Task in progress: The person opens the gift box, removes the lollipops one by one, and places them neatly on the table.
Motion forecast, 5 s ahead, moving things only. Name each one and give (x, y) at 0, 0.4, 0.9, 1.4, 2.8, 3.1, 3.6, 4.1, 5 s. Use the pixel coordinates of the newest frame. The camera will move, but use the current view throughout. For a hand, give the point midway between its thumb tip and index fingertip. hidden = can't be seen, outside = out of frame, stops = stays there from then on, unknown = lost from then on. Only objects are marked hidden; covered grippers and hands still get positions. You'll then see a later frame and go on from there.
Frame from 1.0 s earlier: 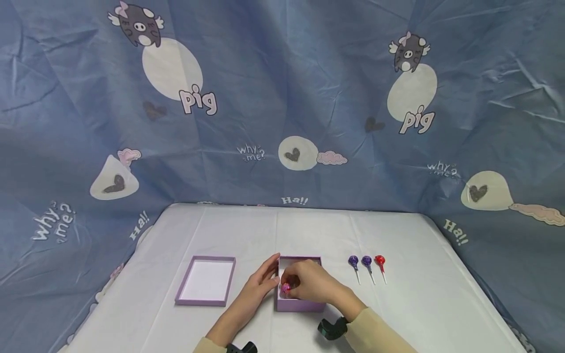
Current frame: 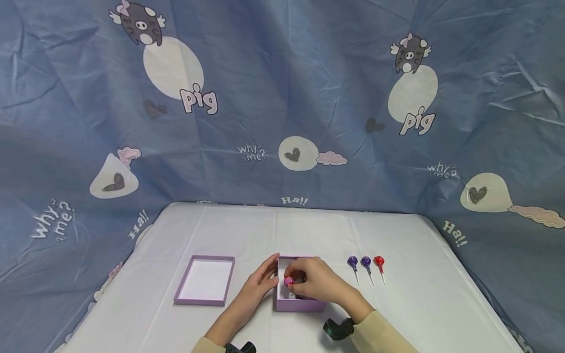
pink lollipop: (289, 281) (289, 279) (291, 274) (294, 270) (316, 272) (321, 269) (324, 268) (331, 267) (347, 263)
right hand: (282, 284) (282, 281) (283, 277) (285, 272) (309, 273) (311, 270) (313, 270) (320, 269) (335, 263)

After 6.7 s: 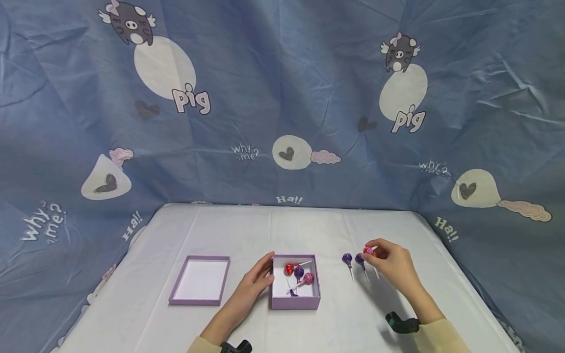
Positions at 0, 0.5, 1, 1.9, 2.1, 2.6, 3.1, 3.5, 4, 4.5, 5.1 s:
pink lollipop: (368, 252) (376, 251) (382, 252) (387, 257) stops
right hand: (357, 252) (367, 252) (373, 251) (378, 259) (380, 259) (378, 259) (378, 260) (378, 261) (378, 261) (382, 254) (377, 247)

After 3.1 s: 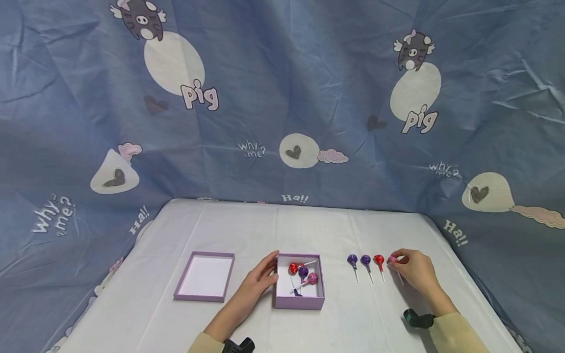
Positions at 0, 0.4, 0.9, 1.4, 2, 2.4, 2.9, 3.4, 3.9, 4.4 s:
right hand: (384, 262) (385, 263) (385, 263) (389, 256) (384, 249) (375, 243) (367, 235) (348, 239) (328, 247) (316, 256)

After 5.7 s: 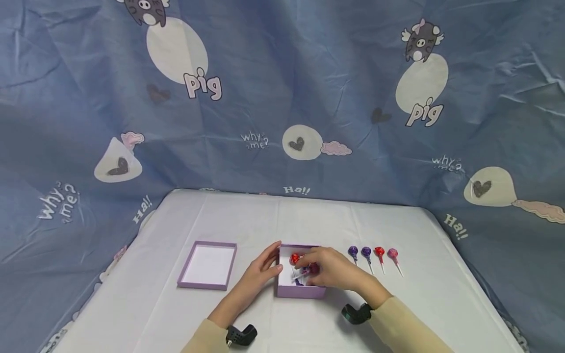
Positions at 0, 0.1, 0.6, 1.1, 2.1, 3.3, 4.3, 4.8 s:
purple lollipop: (299, 283) (299, 283) (299, 283) (294, 281) (296, 277) (302, 255) (307, 254) (312, 249)
right hand: (296, 276) (295, 277) (292, 279) (287, 279) (287, 278) (292, 254) (295, 253) (300, 248)

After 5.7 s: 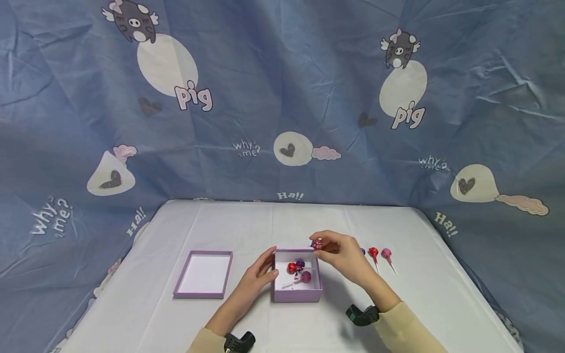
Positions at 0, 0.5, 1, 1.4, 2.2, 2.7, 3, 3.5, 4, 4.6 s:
purple lollipop: (317, 244) (323, 243) (328, 242) (333, 245) (342, 250) (348, 256) (351, 260) (354, 268) (357, 272) (359, 276)
right hand: (307, 247) (312, 244) (319, 242) (325, 246) (335, 250) (340, 257) (341, 260) (345, 269) (349, 274) (350, 276)

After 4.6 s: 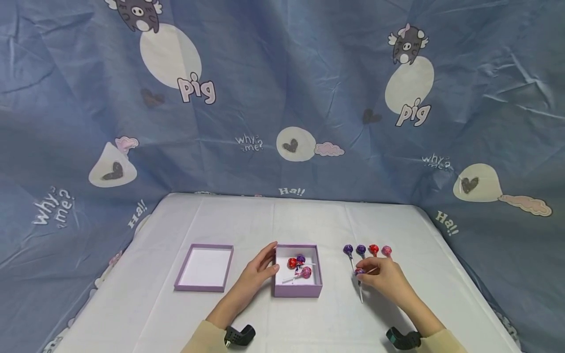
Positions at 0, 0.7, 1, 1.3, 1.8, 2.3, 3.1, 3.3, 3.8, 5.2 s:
right hand: (351, 273) (349, 278) (348, 278) (348, 278) (350, 278) (348, 278) (348, 277) (348, 277) (351, 273) (321, 248)

